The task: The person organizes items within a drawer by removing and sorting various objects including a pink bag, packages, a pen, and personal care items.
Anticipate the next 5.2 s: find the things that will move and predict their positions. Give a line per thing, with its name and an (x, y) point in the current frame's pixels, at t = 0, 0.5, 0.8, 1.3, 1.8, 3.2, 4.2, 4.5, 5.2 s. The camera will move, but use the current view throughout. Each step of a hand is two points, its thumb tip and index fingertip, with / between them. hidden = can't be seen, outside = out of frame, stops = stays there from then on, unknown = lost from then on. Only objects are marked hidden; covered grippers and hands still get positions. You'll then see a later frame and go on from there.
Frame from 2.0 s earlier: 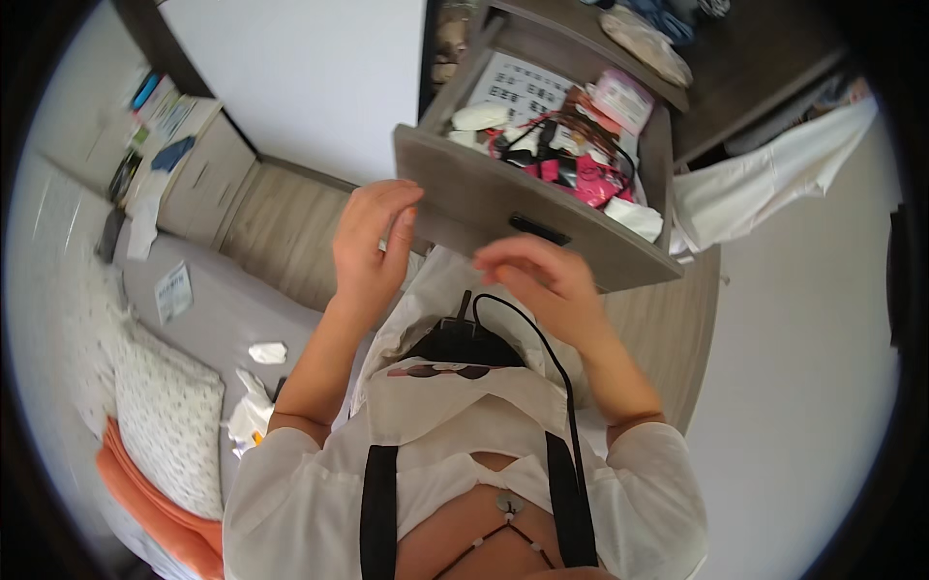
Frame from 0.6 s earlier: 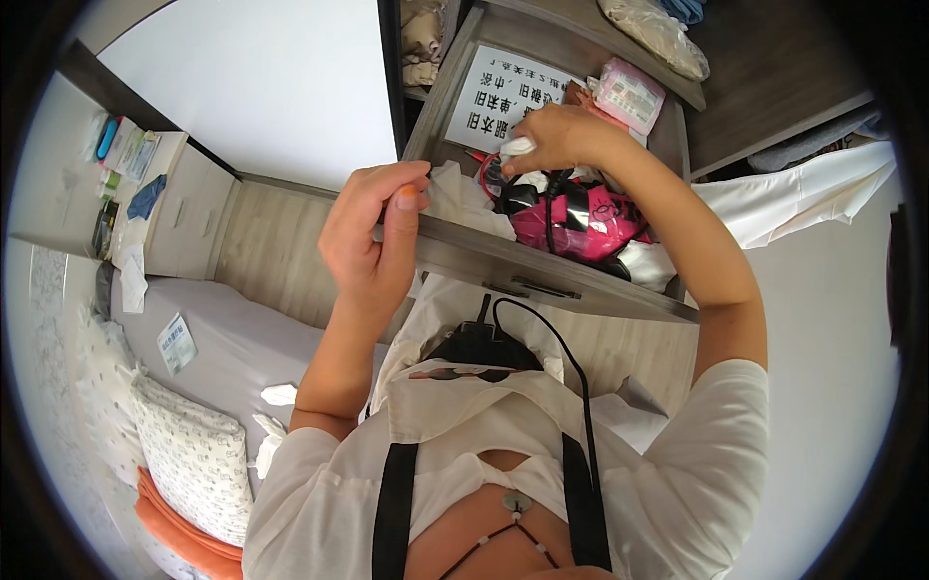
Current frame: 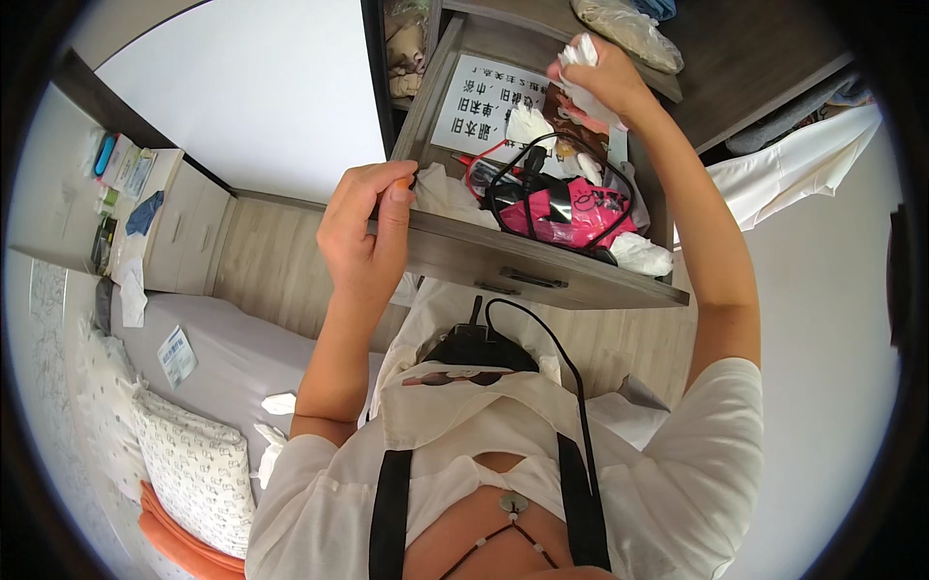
bunch of white tissues: (584, 72) (524, 113) (495, 106) (447, 178) (509, 99) (439, 221) (314, 495) (346, 505) hidden
left hand: (399, 180)/(407, 169) (396, 180)/(405, 170) (397, 178)/(405, 168) (395, 183)/(402, 169) (397, 179)/(405, 168) (395, 225)/(352, 163) (332, 492)/(314, 498) (329, 518)/(323, 515) (306, 369)/(312, 365)
right hand: (560, 71)/(563, 63) (526, 137)/(516, 111) (488, 133)/(477, 117) (472, 184)/(451, 164) (496, 120)/(496, 70) (440, 185)/(422, 145) (280, 475)/(292, 478) (288, 476)/(295, 466) (394, 357)/(366, 349)

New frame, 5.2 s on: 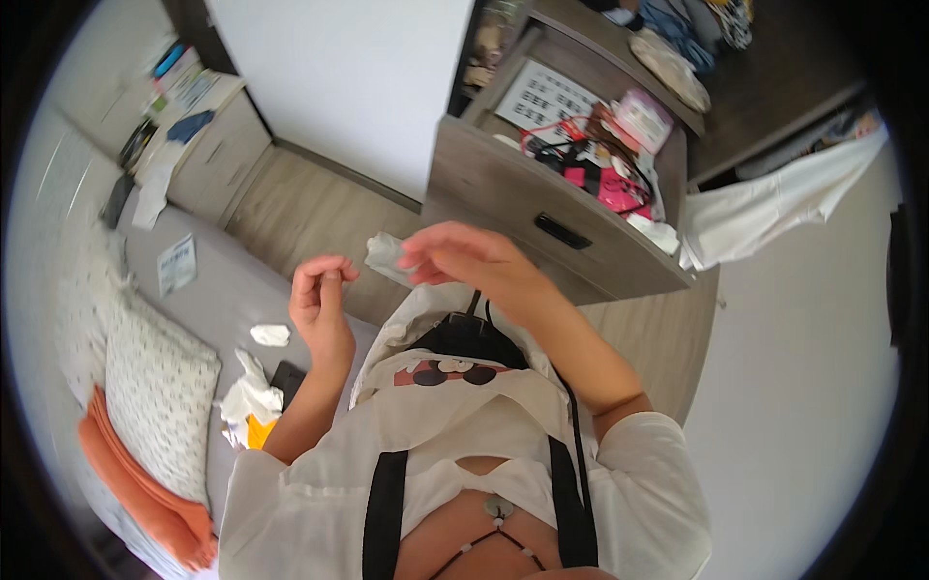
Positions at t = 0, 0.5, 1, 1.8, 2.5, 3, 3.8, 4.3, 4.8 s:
pink plastic bag with black handles: (610, 187) (610, 187) (571, 207) (605, 193) (606, 147) stops
pen in clear wrapper with red tag: hidden (570, 133) (570, 133) (570, 133) (569, 134) (558, 134) (744, 241) (662, 323) (667, 335)
small white wad: hidden (630, 154) (621, 157) (610, 162) (598, 132) (580, 128) (748, 256) (668, 334) (674, 346)
black power cord: (573, 157) (573, 157) (573, 157) (578, 178) (560, 167) (582, 120) stops
left hand: (332, 269)/(341, 265) (516, 108)/(535, 106) (557, 136)/(570, 122) (538, 169)/(549, 181) (536, 65)/(546, 95) (530, 58)/(539, 78) (639, 248)/(653, 245) (631, 240)/(643, 235) (654, 208)/(658, 206)
right hand: (438, 256)/(410, 247) (680, 214)/(672, 198) (616, 210)/(620, 172) (603, 175)/(610, 160) (586, 144)/(586, 137) (560, 152)/(569, 133) (731, 233)/(730, 225) (658, 312)/(660, 312) (666, 324)/(664, 325)

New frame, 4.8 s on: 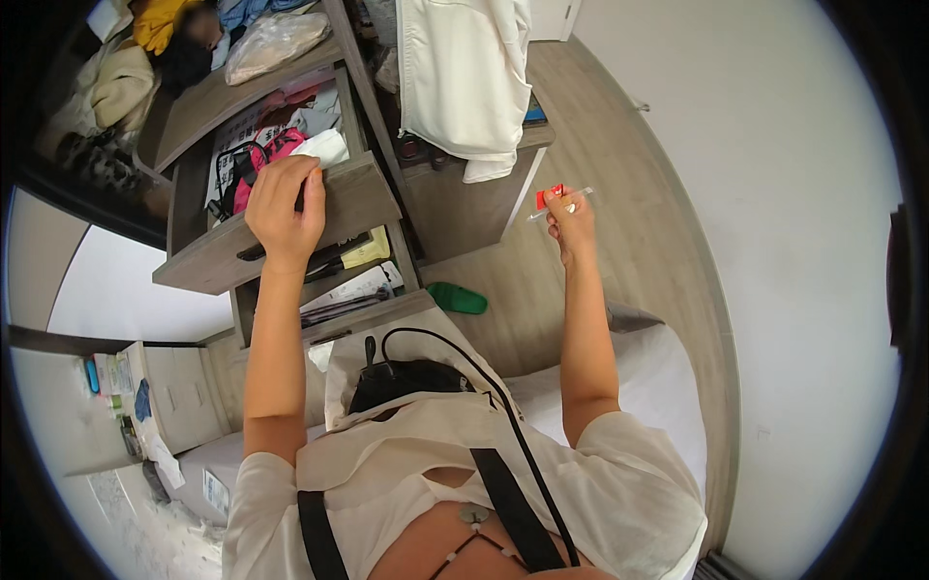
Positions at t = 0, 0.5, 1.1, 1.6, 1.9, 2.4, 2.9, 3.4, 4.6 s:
pen in clear wrapper with red tag: (557, 203) (482, 191) (260, 154) (179, 111) (173, 105) (173, 105) (173, 105) hidden hidden
small white wad: (570, 209) (505, 192) (299, 143) (212, 74) (243, 115) (223, 174) (180, 342) (251, 469) hidden
left hand: (317, 167)/(314, 163) (327, 184)/(321, 173) (207, 200)/(200, 194) (160, 209)/(157, 207) (169, 225)/(162, 218) (219, 184)/(211, 171) (187, 346)/(171, 331) (258, 472)/(244, 464) (276, 476)/(274, 475)
right hand: (546, 194)/(551, 193) (466, 194)/(478, 178) (266, 170)/(266, 137) (195, 103)/(195, 56) (218, 71)/(216, 101) (221, 103)/(202, 151) (264, 192)/(271, 169) (244, 237)/(236, 202) (291, 460)/(276, 451)

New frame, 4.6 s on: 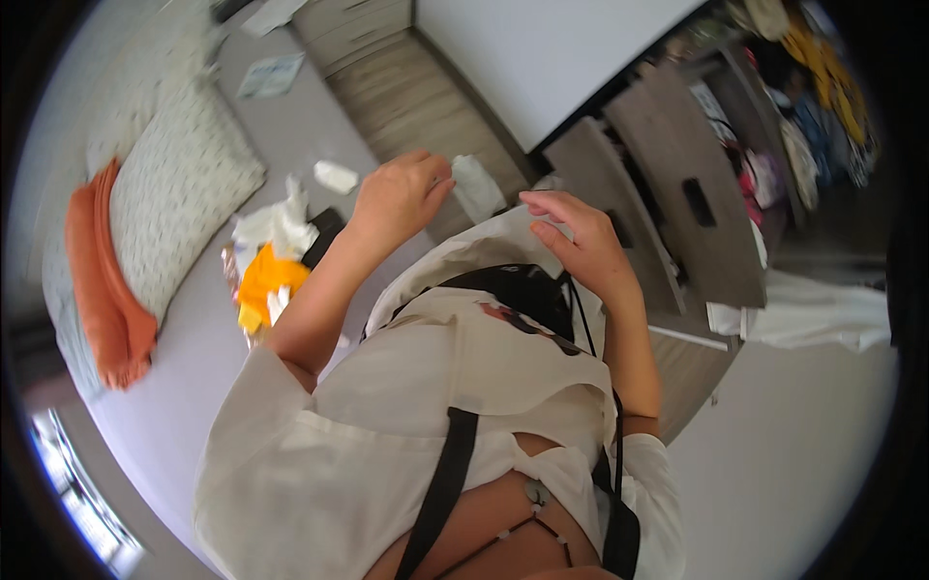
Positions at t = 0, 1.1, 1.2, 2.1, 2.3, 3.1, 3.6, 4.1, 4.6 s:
pink plastic bag with black handles: (745, 181) (745, 181) (745, 181) (745, 181) (745, 181) (769, 151) (773, 123) (717, 66) (668, 15)
folded white tissue: (763, 209) (763, 209) (763, 209) (750, 136) (741, 95) (703, 62) (721, 101) (699, 88) (664, 48)
crumpled white tissues: hidden hidden hidden hidden hidden (751, 230) (751, 230) (751, 230) (713, 249)
left hand: (446, 186)/(438, 181) (736, 147)/(745, 146) (734, 143)/(743, 143) (755, 146)/(751, 139) (746, 83)/(757, 94) (740, 90)/(727, 65) (755, 85)/(743, 96) (716, 52)/(712, 44) outside
right hand: (537, 226)/(531, 200) (725, 258)/(744, 244) (732, 260)/(750, 246) (754, 159)/(743, 156) (756, 184)/(758, 168) (811, 180)/(813, 175) (823, 156)/(819, 142) (758, 181)/(760, 158) (711, 263)/(720, 244)

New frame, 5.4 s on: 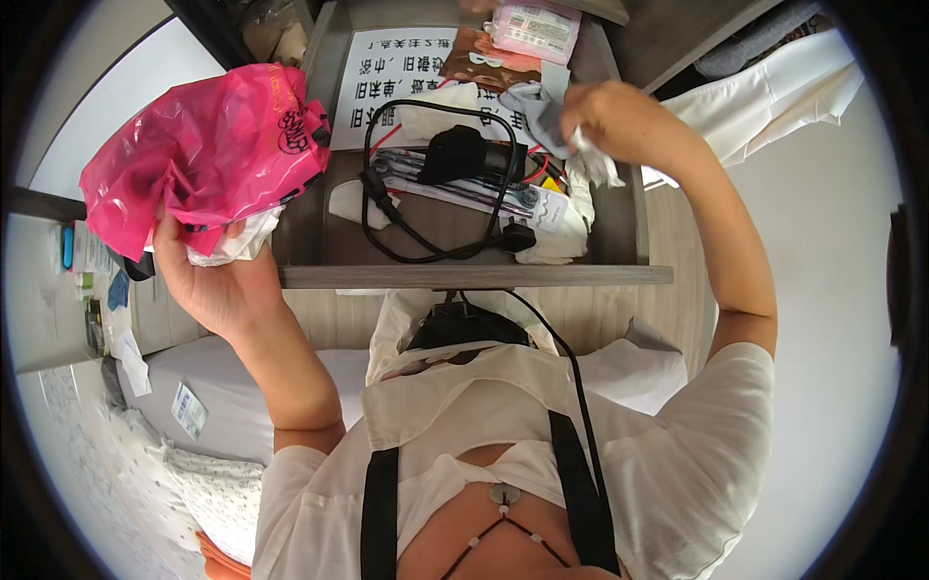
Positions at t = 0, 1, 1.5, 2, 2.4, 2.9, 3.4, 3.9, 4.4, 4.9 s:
pink plastic bag with black handles: (203, 157) (201, 156) (195, 160) (196, 162) (199, 164) (195, 163) stops
rose-gold foil mask packet: (493, 64) (493, 64) (493, 64) (493, 64) (493, 64) (493, 64) (493, 64) (493, 64) (479, 54) (534, 21)
crumpled white tissues: (592, 157) (572, 94) (459, 103) (552, 33) (504, 93) (530, 37) (522, 111) (565, 74) (577, 77) (624, 43)
gray cloth: (540, 116) (557, 131) (557, 131) (557, 131) (557, 131) (547, 85) (575, 152) (549, 171) stops
left hand: (161, 218)/(161, 173) (165, 206)/(165, 169) (178, 211)/(172, 179) (177, 217)/(176, 175) (184, 217)/(174, 180) (187, 216)/(173, 177) unknown
right hand: (588, 131)/(573, 137) (581, 78)/(569, 71) (465, 124)/(438, 97) (555, 53)/(552, 29) (521, 112)/(532, 88) (552, 51)/(538, 44) (538, 128)/(525, 93) (556, 101)/(551, 85) (521, 87)/(516, 83) (594, 23)/(587, 27)

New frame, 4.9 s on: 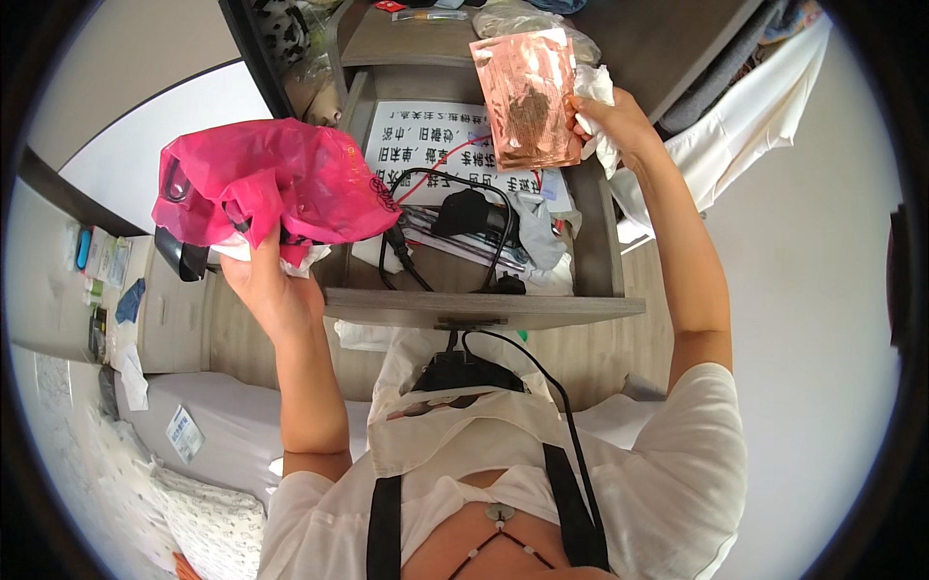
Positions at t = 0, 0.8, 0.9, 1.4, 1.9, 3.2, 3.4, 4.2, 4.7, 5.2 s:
pink plastic bag with black handles: (273, 184) (476, 246) stops
rose-gold foil mask packet: (525, 99) (486, 121) (468, 104) (415, 110) (428, 167) (440, 117) (440, 119) stops
folded white tissue: (298, 260) (330, 204) (350, 204) (337, 199) (351, 207) (342, 201) stops
crumpled white tissues: (597, 113) (579, 86) (552, 129) (561, 120) (531, 153) (550, 121) (549, 121) (550, 121) (553, 122) hidden
left hand: (270, 211)/(242, 185) (338, 144)/(361, 138) (344, 119)/(390, 131) (356, 142)/(349, 152) (390, 160)/(390, 149) (373, 164)/(361, 172) (372, 165)/(363, 174) stops
right hand: (574, 97)/(568, 102) (557, 90)/(567, 76) (539, 120)/(551, 103) (519, 117)/(539, 75) (509, 125)/(496, 131) (522, 118)/(521, 107) stops

